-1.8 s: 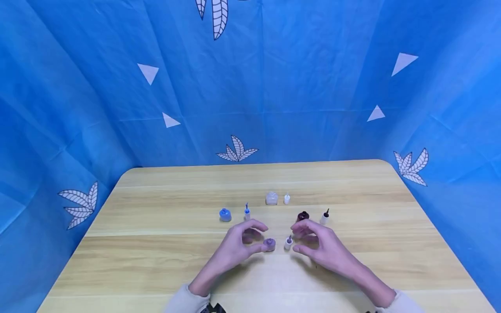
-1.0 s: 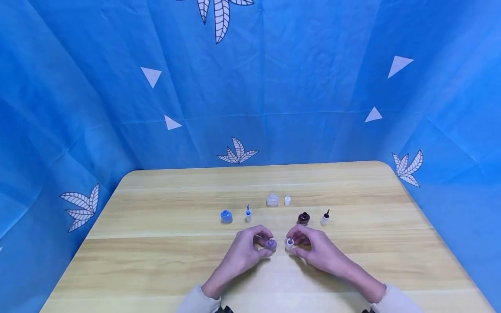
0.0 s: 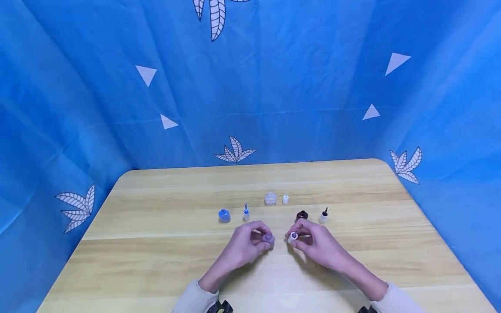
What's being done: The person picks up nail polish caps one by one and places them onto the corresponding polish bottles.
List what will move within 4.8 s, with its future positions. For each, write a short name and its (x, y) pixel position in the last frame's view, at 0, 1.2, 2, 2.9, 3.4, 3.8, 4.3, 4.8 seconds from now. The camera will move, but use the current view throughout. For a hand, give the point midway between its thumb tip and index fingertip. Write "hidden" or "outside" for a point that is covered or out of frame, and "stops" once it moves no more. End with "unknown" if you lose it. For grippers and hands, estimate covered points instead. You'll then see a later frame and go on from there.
purple nail polish bottle: (268, 239) (274, 206) (271, 183) (267, 187) (268, 188) (266, 187) (269, 190) (271, 190)
white cap with purple brush: (293, 237) (308, 206) (311, 186) (315, 188) (317, 185) (320, 183) (319, 185) (315, 186)
left hand: (269, 243) (275, 207) (272, 184) (267, 184) (267, 188) (264, 187) (266, 188) (269, 189)
right hand: (287, 242) (302, 211) (307, 190) (312, 189) (316, 187) stops

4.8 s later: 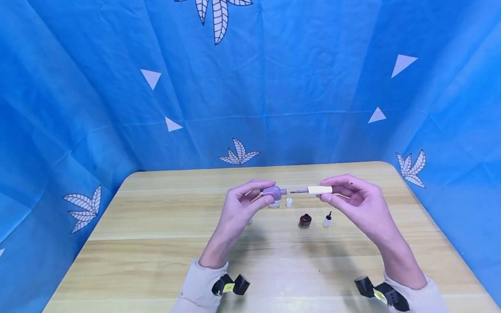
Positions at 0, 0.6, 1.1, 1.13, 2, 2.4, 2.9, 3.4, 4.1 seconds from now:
purple nail polish bottle: (272, 193) (274, 195) (275, 198) (275, 198) (278, 199) stops
white cap with purple brush: (318, 190) (316, 192) (313, 194) (313, 194) (309, 196) (305, 197) stops
left hand: (271, 192) (273, 194) (274, 197) stops
right hand: (322, 192) (319, 194) (315, 195) (315, 196) (310, 199) stops

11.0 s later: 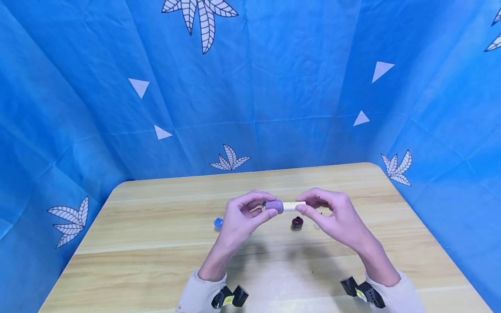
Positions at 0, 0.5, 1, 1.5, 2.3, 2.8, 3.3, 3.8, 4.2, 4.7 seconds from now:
purple nail polish bottle: (273, 206) (272, 207) (273, 207) (273, 207) (280, 211) (280, 224) (284, 236) (282, 242) (281, 243) (280, 248)
white cap with purple brush: (294, 206) (292, 206) (294, 206) (294, 203) (295, 203) (290, 216) (290, 227) (285, 231) (281, 234) (281, 239)
left hand: (272, 205) (271, 206) (272, 206) (273, 206) (277, 210) (277, 225) (279, 237) (278, 243) (277, 245) (277, 249)
right hand: (295, 207) (295, 209) (295, 208) (296, 206) (298, 200) (291, 214) (288, 226) (284, 231) (281, 234) (280, 240)

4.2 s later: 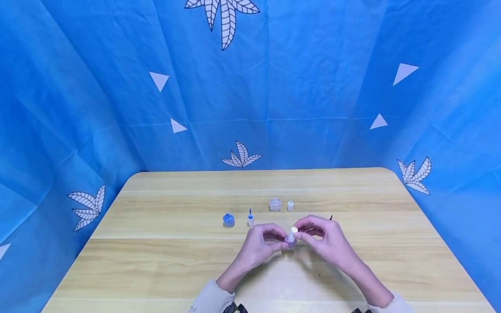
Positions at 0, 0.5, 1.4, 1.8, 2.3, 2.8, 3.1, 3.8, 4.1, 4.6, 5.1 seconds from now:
white cap with purple brush: (293, 233) (292, 239) (292, 243) stops
left hand: (286, 244) (286, 249) (285, 252) (278, 245) (264, 232) (243, 206) (235, 205) (221, 208) (221, 212) (224, 216) (226, 218)
right hand: (291, 233) (289, 240) (290, 244) (293, 235) (289, 225) (278, 221) (269, 216) (255, 213) (253, 216) (250, 219) (248, 219)

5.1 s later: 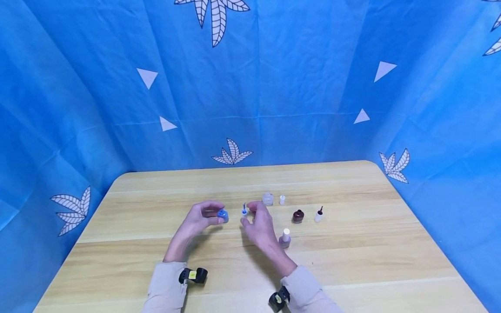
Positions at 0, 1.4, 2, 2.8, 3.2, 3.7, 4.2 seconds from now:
blue nail polish bottle: (223, 216) (218, 214) (223, 209) (232, 203) (234, 197) (243, 187) (247, 181)
white cap with blue brush: (244, 214) (244, 215) (246, 205) (262, 199) (273, 195) (289, 186) (296, 179)
left hand: (220, 214) (216, 213) (219, 208) (229, 203) (232, 197) (241, 188) (244, 181)
right hand: (241, 214) (240, 217) (240, 207) (255, 204) (267, 200) (283, 191) (294, 184)

